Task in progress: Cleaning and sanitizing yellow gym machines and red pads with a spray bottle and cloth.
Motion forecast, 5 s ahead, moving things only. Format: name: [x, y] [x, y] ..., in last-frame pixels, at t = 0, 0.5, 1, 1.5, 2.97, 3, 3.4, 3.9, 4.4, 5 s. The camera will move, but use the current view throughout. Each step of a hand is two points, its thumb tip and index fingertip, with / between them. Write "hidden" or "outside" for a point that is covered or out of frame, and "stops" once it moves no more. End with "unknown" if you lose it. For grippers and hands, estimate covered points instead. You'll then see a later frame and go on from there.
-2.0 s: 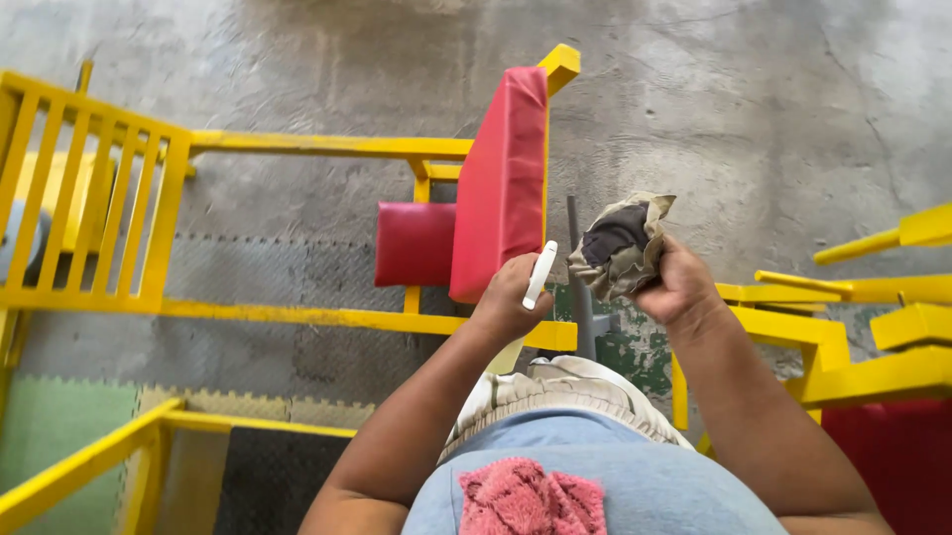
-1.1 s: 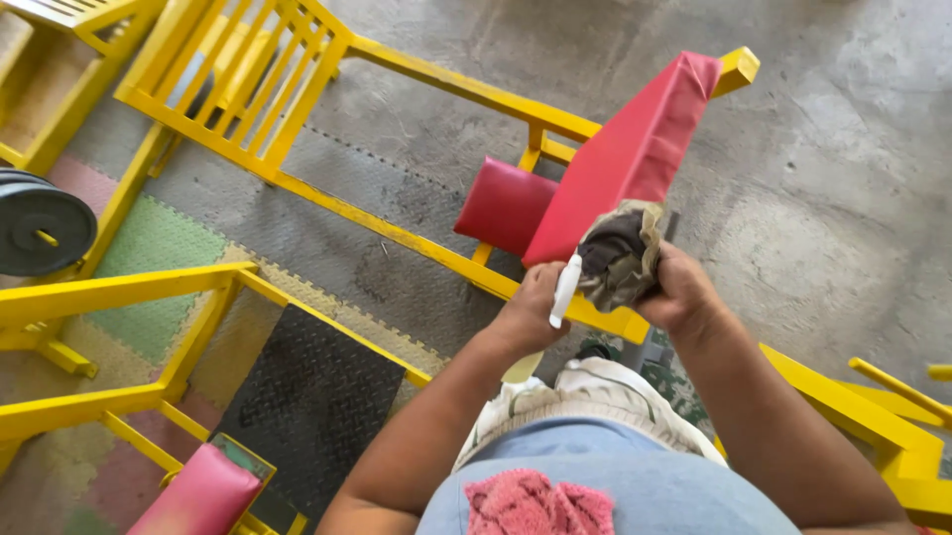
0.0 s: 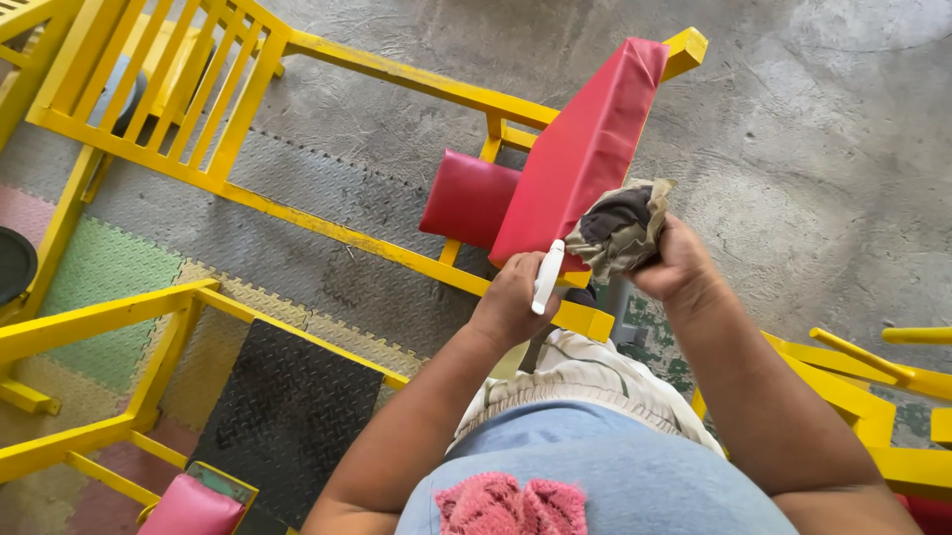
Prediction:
spray bottle with white trigger head: [544, 285] [563, 273] [574, 263] [580, 255] [578, 225] [579, 225] [580, 228] [571, 240] [569, 241] [562, 241]
dirty khaki-gray cloth: [620, 229] [653, 216] [658, 217] [663, 216] [604, 131] [608, 122] [624, 56] [605, 116] [583, 206] [607, 90]
left hand: [554, 295]/[549, 261] [567, 285]/[562, 260] [578, 275]/[574, 249] [583, 263]/[571, 246] [583, 229]/[576, 198] [585, 228]/[578, 197] [586, 236]/[575, 198] [577, 241]/[566, 211] [576, 243]/[571, 212] [567, 240]/[558, 210]
right hand: [643, 204]/[615, 199] [679, 195]/[653, 185] [683, 197]/[657, 189] [691, 197]/[663, 189] [597, 152]/[599, 124] [599, 143]/[602, 115] [621, 56]/[628, 33] [593, 152]/[596, 125] [576, 250]/[571, 222] [604, 98]/[605, 75]

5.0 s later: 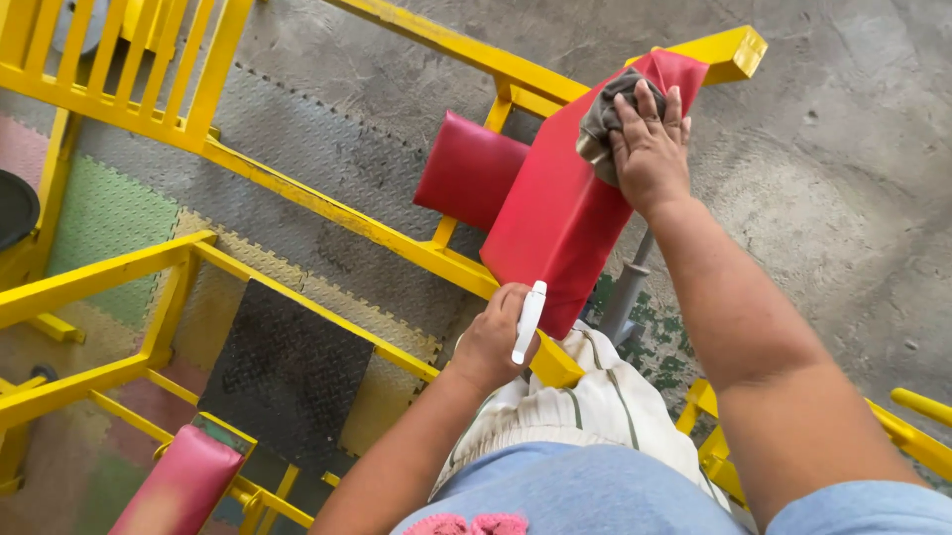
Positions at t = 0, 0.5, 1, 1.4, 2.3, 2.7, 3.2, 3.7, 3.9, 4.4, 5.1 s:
spray bottle with white trigger head: [527, 330] [556, 334] [601, 345] [603, 328] [617, 319] [599, 327] [558, 350] [528, 332] [525, 329] [528, 338] [490, 344]
dirty khaki-gray cloth: [617, 122] [605, 204] [652, 263] [651, 250] [668, 139] [658, 156] [582, 298] [604, 274] [583, 247] [631, 107] [551, 263]
left hand: [533, 330]/[528, 290] [563, 338]/[562, 297] [607, 358]/[585, 330] [609, 347]/[585, 310] [625, 328]/[620, 295] [604, 332]/[602, 299] [566, 359]/[570, 324] [539, 337]/[531, 299] [536, 334]/[525, 292] [534, 339]/[523, 297] [497, 345]/[483, 310]
right hand: [611, 134]/[617, 99] [603, 247]/[602, 212] [660, 286]/[668, 265] [656, 274]/[663, 254] [631, 183]/[641, 142] [622, 201]/[621, 167] [562, 347]/[556, 319] [590, 313]/[584, 281] [547, 294]/[546, 255] [612, 111]/[622, 73] [503, 323]/[515, 302]

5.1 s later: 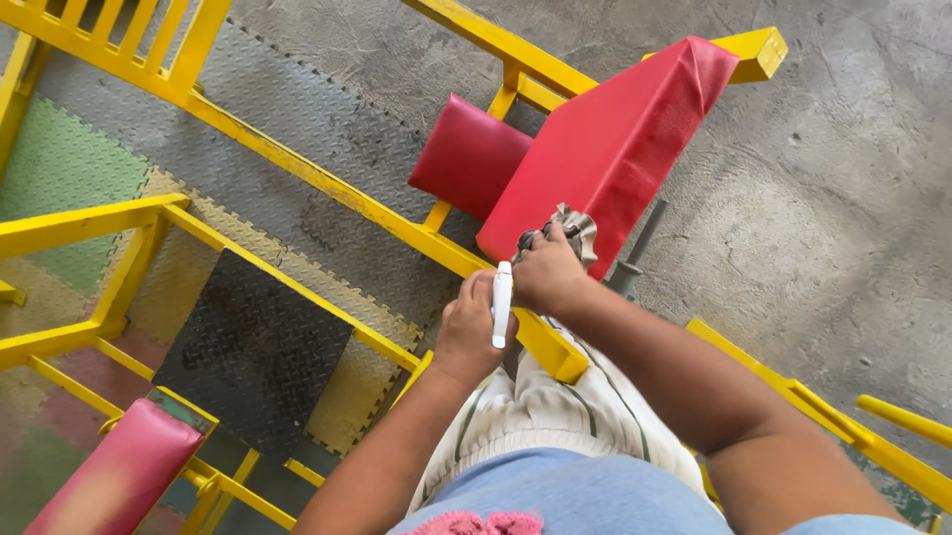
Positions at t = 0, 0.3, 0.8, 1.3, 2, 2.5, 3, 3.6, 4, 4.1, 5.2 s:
spray bottle with white trigger head: [501, 311] [502, 311] [542, 280] [533, 286] [522, 308] [507, 331] [509, 330] [528, 304] [537, 289] [533, 289] [460, 368]
dirty khaki-gray cloth: [564, 238] [598, 173] [610, 156] [683, 59] [558, 257] [564, 257] [594, 234] [595, 228] [616, 174] [644, 131] [525, 306]
left hand: [509, 312]/[497, 276] [510, 313]/[499, 275] [554, 282]/[543, 232] [544, 286]/[530, 241] [532, 311]/[525, 266] [516, 335]/[513, 292] [519, 335]/[514, 284] [537, 307]/[536, 265] [547, 293]/[544, 247] [544, 293]/[535, 248] [470, 379]/[459, 331]
right hand: [511, 295]/[523, 275] [561, 193]/[568, 188] [594, 172]/[592, 160] [684, 59]/[713, 31] [535, 299]/[532, 271] [524, 297]/[518, 268] [599, 268]/[585, 241] [580, 260]/[586, 231] [623, 189]/[613, 176] [661, 129]/[653, 126] [514, 303]/[511, 298]

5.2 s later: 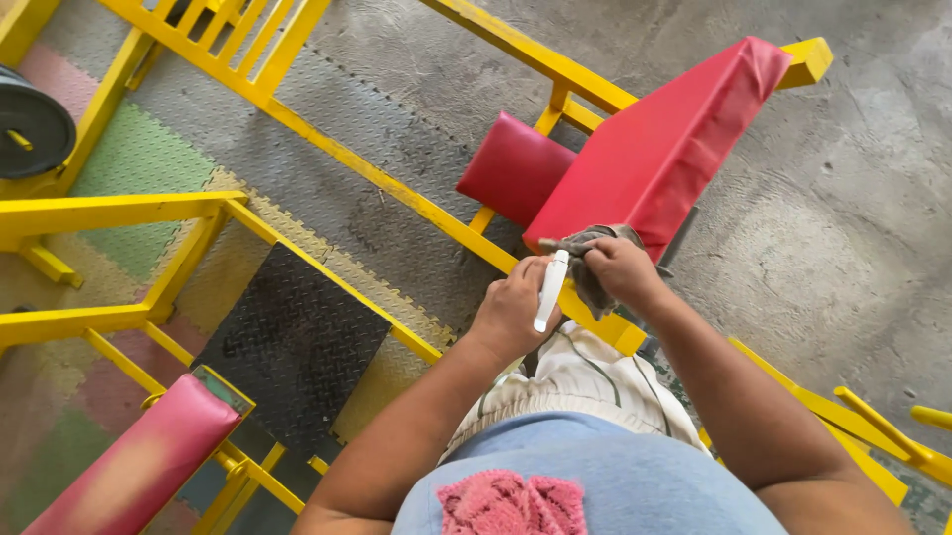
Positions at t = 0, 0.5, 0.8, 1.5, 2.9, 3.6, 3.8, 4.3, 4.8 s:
spray bottle with white trigger head: [549, 297] [506, 339] [504, 332] [502, 307] [317, 188] [324, 143] [302, 104] outside outside
dirty khaki-gray cloth: [598, 263] [559, 283] [554, 272] [541, 236] [360, 126] [366, 88] [359, 65] outside outside
left hand: [559, 307]/[550, 264] [513, 353]/[506, 302] [514, 343]/[504, 291] [515, 314]/[501, 260] [319, 198]/[315, 151] [334, 160]/[317, 107] [309, 123]/[296, 62] outside outside
right hand: [588, 258]/[583, 257] [580, 262]/[554, 264] [587, 248]/[548, 241] [573, 204]/[519, 209] [378, 89]/[340, 94] [382, 54]/[344, 63] [377, 33]/[338, 40] outside outside

